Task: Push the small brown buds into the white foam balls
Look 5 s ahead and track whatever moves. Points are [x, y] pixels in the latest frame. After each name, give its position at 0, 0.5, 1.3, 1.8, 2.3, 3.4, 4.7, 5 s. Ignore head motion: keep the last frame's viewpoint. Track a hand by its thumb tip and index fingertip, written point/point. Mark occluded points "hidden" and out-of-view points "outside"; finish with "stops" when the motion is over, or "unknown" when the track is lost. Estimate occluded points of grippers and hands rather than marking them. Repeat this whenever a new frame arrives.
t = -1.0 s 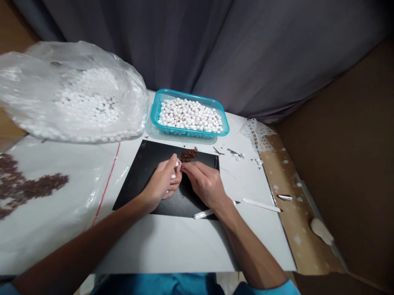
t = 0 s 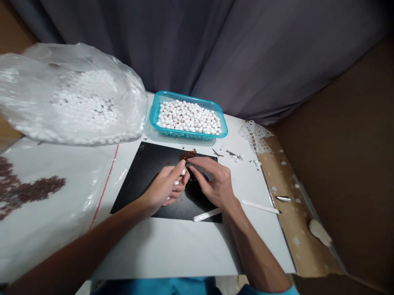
white foam ball: hidden hidden hidden hidden hidden [162, 159] [175, 164] [180, 170]
left hand: [187, 159]/[184, 180] [185, 159]/[179, 182] [185, 163]/[177, 186] [185, 167]/[182, 190] [186, 160]/[187, 181] [168, 148]/[170, 160] [179, 153]/[172, 175] [185, 158]/[177, 181]
right hand: [195, 168]/[187, 162] [189, 172]/[185, 175] [187, 173]/[185, 175] [185, 177]/[188, 177] [186, 173]/[187, 175] [199, 162]/[196, 161] [193, 166]/[192, 169] [186, 171]/[185, 173]

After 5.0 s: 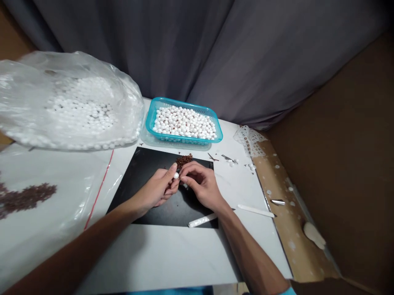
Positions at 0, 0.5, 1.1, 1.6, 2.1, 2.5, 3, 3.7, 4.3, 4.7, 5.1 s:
white foam ball: [176, 175] [176, 177] [176, 179] [175, 178] [175, 177] [176, 178] [176, 178] [175, 178] [176, 179] [176, 177] [179, 167]
right hand: [182, 176]/[181, 179] [180, 179]/[181, 181] [178, 180]/[179, 181] [178, 180]/[178, 180] [178, 180]/[179, 181] [177, 181]/[179, 181] [177, 180]/[179, 181] [177, 180]/[178, 181] [174, 178]/[176, 181] [176, 179]/[177, 179] [182, 168]/[184, 169]

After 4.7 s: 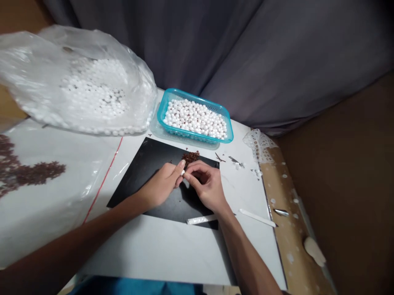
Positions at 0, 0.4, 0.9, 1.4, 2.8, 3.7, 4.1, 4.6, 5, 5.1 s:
white foam ball: [183, 172] [188, 162] hidden hidden hidden hidden hidden hidden hidden hidden
left hand: [185, 161]/[177, 183] [182, 157]/[178, 178] [183, 168]/[175, 180] [174, 154]/[166, 167] [191, 167]/[186, 175] [191, 164]/[183, 179] [191, 164]/[184, 180] [189, 165]/[182, 180] stops
right hand: [183, 174]/[184, 175] [192, 164]/[193, 165] [230, 122]/[231, 119] [163, 187]/[157, 181] [201, 163]/[200, 162] [193, 178]/[192, 176] [193, 175]/[193, 173] [191, 173]/[191, 172] stops

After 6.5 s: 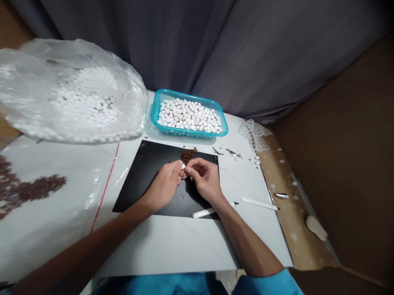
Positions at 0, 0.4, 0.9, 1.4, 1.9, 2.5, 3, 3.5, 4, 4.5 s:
white foam ball: [183, 166] [183, 167] [183, 166] [211, 125] hidden hidden hidden hidden hidden hidden
white foam ball: hidden hidden hidden hidden [177, 179] [184, 171] [186, 166] [183, 157] [187, 160] [190, 163]
left hand: [184, 161]/[181, 176] [184, 163]/[181, 176] [183, 162]/[181, 176] [178, 168]/[182, 167] [174, 186]/[183, 180] [189, 162]/[190, 166] [194, 170]/[187, 163] [183, 151]/[187, 158] [188, 158]/[189, 160] [190, 161]/[192, 165]
right hand: [186, 167]/[186, 169] [184, 167]/[185, 170] [185, 166]/[185, 169] [213, 120]/[211, 124] [202, 154]/[200, 154] [197, 157]/[198, 159] [198, 170]/[197, 166] [197, 173]/[195, 168] [196, 171]/[191, 165] [195, 169]/[194, 167]

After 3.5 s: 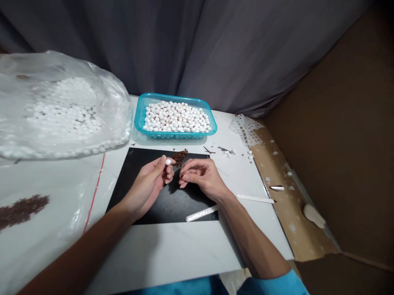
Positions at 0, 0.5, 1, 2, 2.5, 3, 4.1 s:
white foam ball: [168, 161] [173, 165] [176, 167] [173, 169] [174, 169] stops
left hand: [168, 156]/[174, 162] [173, 162]/[176, 164] [176, 165]/[179, 169] [174, 165]/[177, 171] [175, 164]/[177, 171] [178, 165]/[180, 167] [178, 169]/[174, 173]

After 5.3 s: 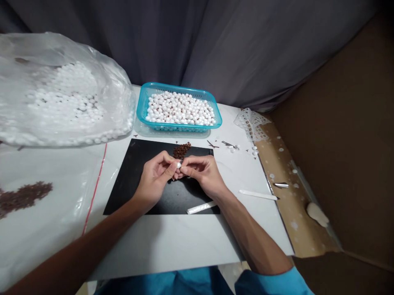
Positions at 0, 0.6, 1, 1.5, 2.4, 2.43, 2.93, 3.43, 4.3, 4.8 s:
left hand: [180, 163]/[175, 168] [182, 165]/[176, 171] [179, 159]/[178, 162] [178, 162]/[177, 156] [170, 162]/[177, 154] [169, 161]/[176, 153] [100, 115]/[107, 113] [85, 105]/[75, 99] [99, 105]/[95, 111] unknown
right hand: [182, 168]/[181, 173] [181, 169]/[182, 172] [180, 166]/[182, 162] [180, 164]/[178, 160] [210, 130]/[206, 127] [212, 134]/[208, 132] [215, 159]/[204, 150] [200, 155]/[190, 146] [187, 160]/[185, 161] [189, 159]/[184, 158]

